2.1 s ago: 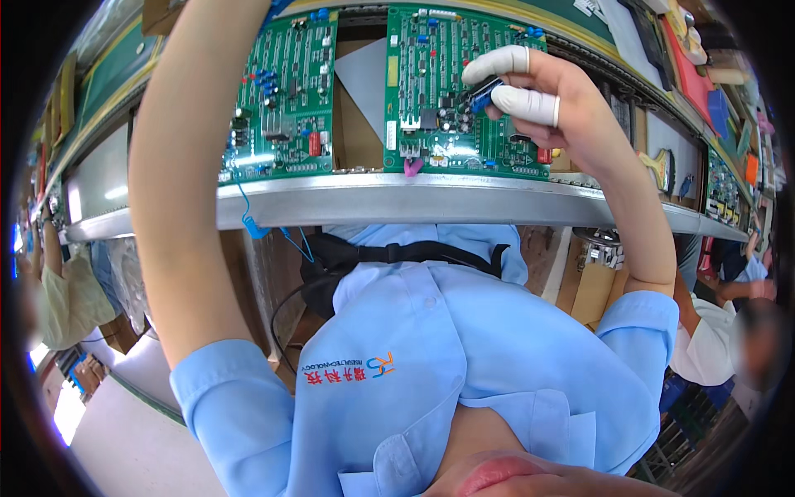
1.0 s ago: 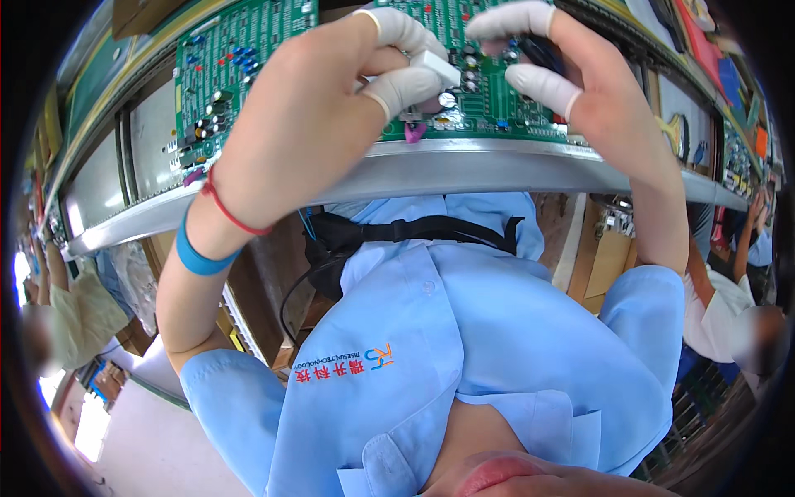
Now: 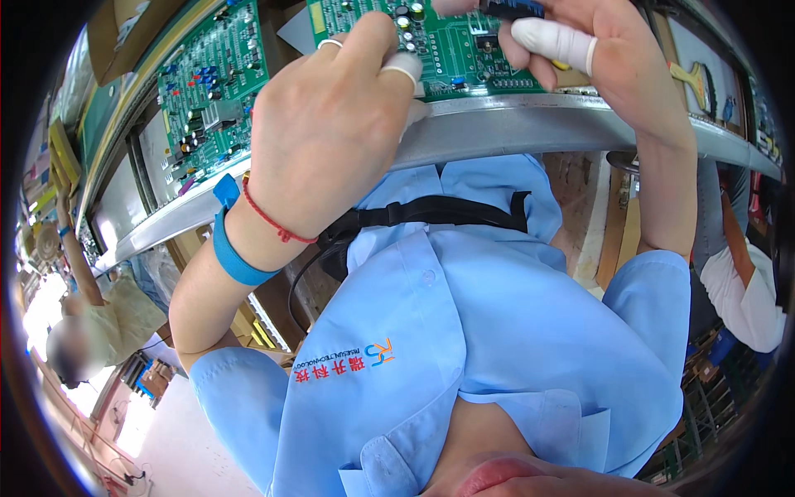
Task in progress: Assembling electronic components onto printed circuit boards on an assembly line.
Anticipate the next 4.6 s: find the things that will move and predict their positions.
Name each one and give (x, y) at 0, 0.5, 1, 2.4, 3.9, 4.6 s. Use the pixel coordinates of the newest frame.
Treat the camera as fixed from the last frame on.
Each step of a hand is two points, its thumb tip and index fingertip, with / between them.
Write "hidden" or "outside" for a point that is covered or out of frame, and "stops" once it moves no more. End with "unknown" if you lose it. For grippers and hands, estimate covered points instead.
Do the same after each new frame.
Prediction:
black cylindrical capacitor: (509, 9) (208, 139) (187, 162) hidden hidden hidden
white rectangular component: hidden hidden hidden (209, 168) hidden (241, 151)
small metal heat sink: hidden hidden hidden hidden (667, 196) (689, 53)
left hand: (407, 91)/(406, 69) (126, 200)/(122, 177) (128, 222)/(121, 203) (204, 168)/(200, 160) (168, 181)/(173, 160) (159, 289)/(147, 289)
right hand: (555, 42)/outside (208, 133)/(204, 123) (196, 160)/(191, 152) (297, 80)/(259, 60) (659, 194)/(666, 194) (725, 80)/(686, 21)

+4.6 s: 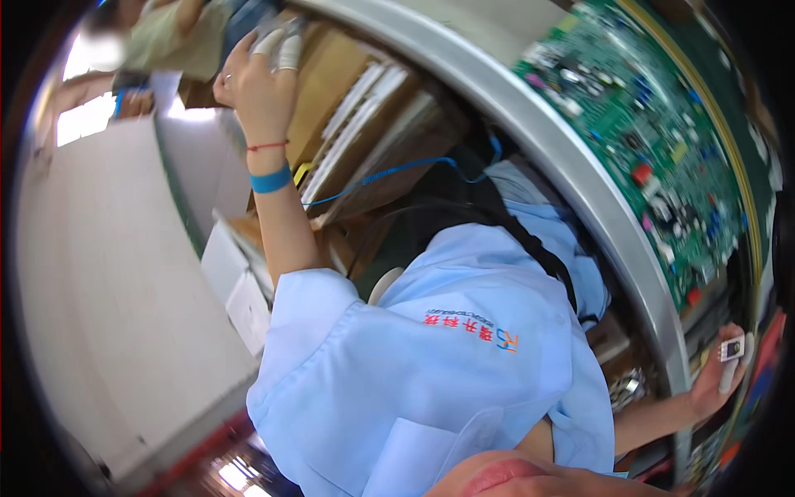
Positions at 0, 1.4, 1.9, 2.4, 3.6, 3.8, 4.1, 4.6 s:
small metal heat sink: (732, 349) (693, 241) (706, 262) hidden hidden hidden hidden hidden
yellow and black transformer: hidden (375, 93) (648, 181) (671, 230) (669, 224) (703, 200) (689, 202) (701, 209)
left hand: (291, 46)/(279, 33) (301, 81)/(322, 60) (670, 239)/(709, 149) (682, 241)/(743, 264) (676, 233)/(723, 246) (712, 243)/(737, 229) (736, 207)/(736, 192) (713, 273)/(724, 217)
right hand: (731, 378)/(745, 337) (676, 262)/(689, 242) (724, 342)/(745, 335) (605, 387)/(612, 394) (608, 376)/(608, 377) (605, 377)/(607, 377) (607, 373)/(610, 376) (602, 391)/(610, 388)

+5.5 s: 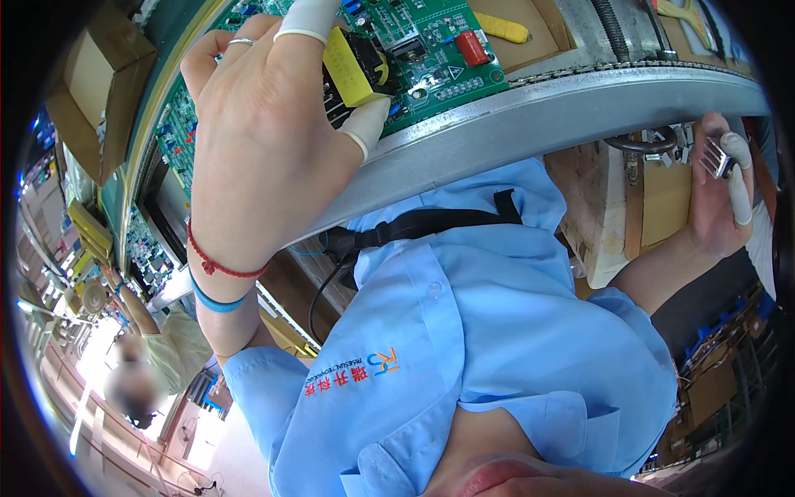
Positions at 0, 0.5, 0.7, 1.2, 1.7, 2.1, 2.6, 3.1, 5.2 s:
small metal heat sink: (717, 158) (703, 149) (696, 142) (690, 140) hidden hidden hidden hidden hidden
yellow and black transformer: (355, 68) (359, 67) (359, 66) (379, 70) (633, 21) hidden hidden hidden hidden
left hand: (344, 102)/outside (356, 106)/outside (351, 116)/outside (322, 114)/(327, 2) unknown
right hand: (736, 179)/(724, 133) (733, 163)/(711, 124) (723, 153)/(702, 114) (716, 156)/(694, 120) unknown

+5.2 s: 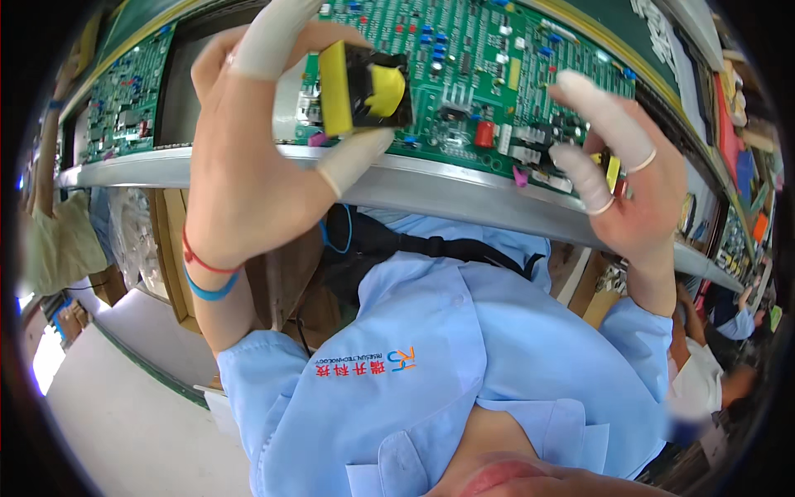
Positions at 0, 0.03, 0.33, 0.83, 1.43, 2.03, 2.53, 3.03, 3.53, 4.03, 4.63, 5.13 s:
green circuit board: (565, 124) (565, 124) (565, 124) (565, 124) (565, 124) (565, 124) (565, 124) (565, 124) (574, 118) (613, 137) (619, 137) (619, 137)
green circuit board: (429, 77) (429, 77) (429, 77) (429, 77) (429, 77) (429, 77) (429, 77) (450, 70) (502, 82) (559, 106) stops
green circuit board: (134, 93) (134, 93) (134, 93) (134, 93) (134, 93) (134, 93) (134, 93) (141, 99) (189, 82) (290, 64) (318, 66) (318, 66)
green circuit board: (99, 114) (99, 114) (99, 114) (99, 114) (99, 114) (99, 114) (108, 100) (116, 101) (143, 94) (194, 72) (202, 75) (200, 75)
yellow and black transformer: (365, 89) (383, 88) (434, 87) (431, 100) (435, 123) (424, 97) stops
left hand: (363, 137)/outside (364, 124)/outside (386, 105)/outside (395, 108)/(442, 1) (383, 103)/(437, 32) (83, 159)/(72, 158) (108, 101)/(109, 92) (111, 100)/(104, 96) (145, 86)/(139, 71) (229, 77)/(219, 37) (232, 64)/(228, 38) outside
right hand: (562, 145)/(568, 75) (571, 142)/(578, 74) (600, 112)/(618, 56) (593, 119)/(608, 58) (596, 116)/(604, 60) (319, 174)/(277, 140) (318, 155)/(300, 126) (340, 144)/(343, 135) (424, 120)/(426, 116) (521, 139)/(514, 128) outside outside

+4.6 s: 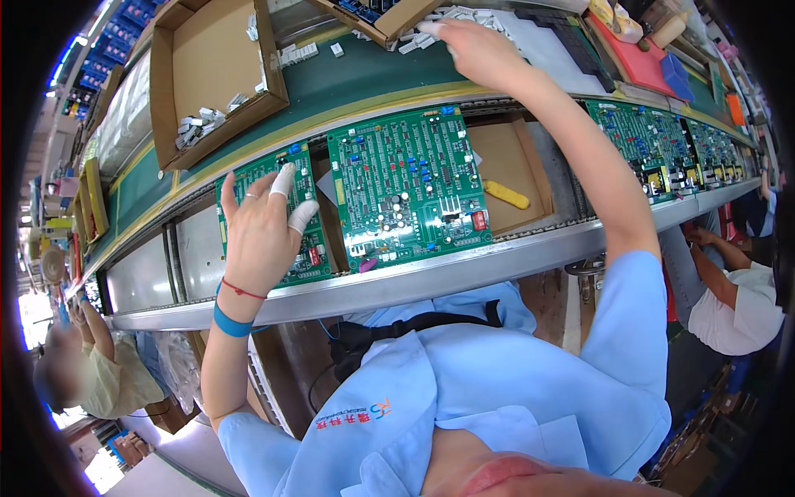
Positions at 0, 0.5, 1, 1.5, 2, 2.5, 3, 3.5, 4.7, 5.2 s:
white plastic connector: hidden hidden hidden (288, 186) (340, 240) (342, 247) stops
long white plastic connector: hidden hidden hidden hidden hidden (447, 68) (356, 124) (364, 127) hidden (359, 132)
left hand: (307, 202)/(290, 169) (399, 67)/(409, 58) (406, 56)/(401, 55) (281, 189)/(288, 173) (339, 243)/(330, 256) (337, 241)/(328, 255) (298, 239)/(293, 243) (288, 233)/(285, 232) (468, 61)/(454, 57) (233, 113)/(238, 111)
right hand: (452, 46)/(433, 33) (454, 52)/(452, 40) (463, 46)/(468, 36) (469, 56)/(466, 47) (472, 41)/(465, 31) (449, 65)/(461, 59) (362, 118)/(370, 115) (369, 120)/(379, 118) (491, 49)/(486, 44) (305, 104)/(311, 98)

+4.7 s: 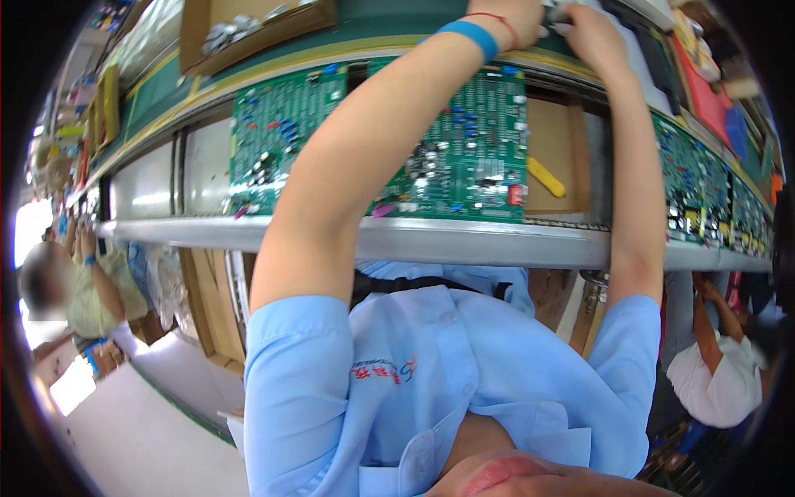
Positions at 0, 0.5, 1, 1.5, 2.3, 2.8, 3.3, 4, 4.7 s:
white plastic connector: hidden hidden (181, 173) (206, 186) (209, 194) (225, 200) stops
long white plastic connector: hidden (328, 39) (250, 97) stops
left hand: (534, 30)/(520, 23) (263, 23)/(270, 23) (194, 167)/(201, 153) (219, 186)/(221, 176) (221, 187)/(220, 188) (235, 193)/(230, 200) (200, 154)/(198, 155) (212, 47)/(219, 39) (210, 29)/(204, 19)
right hand: (560, 27)/(555, 21) (348, 29)/(356, 25) (259, 89)/(267, 82) (258, 89)/(267, 83) (259, 91)/(265, 86) (309, 47)/(299, 35) (491, 24)/(478, 6) (660, 91)/(659, 77) (662, 73)/(661, 57)

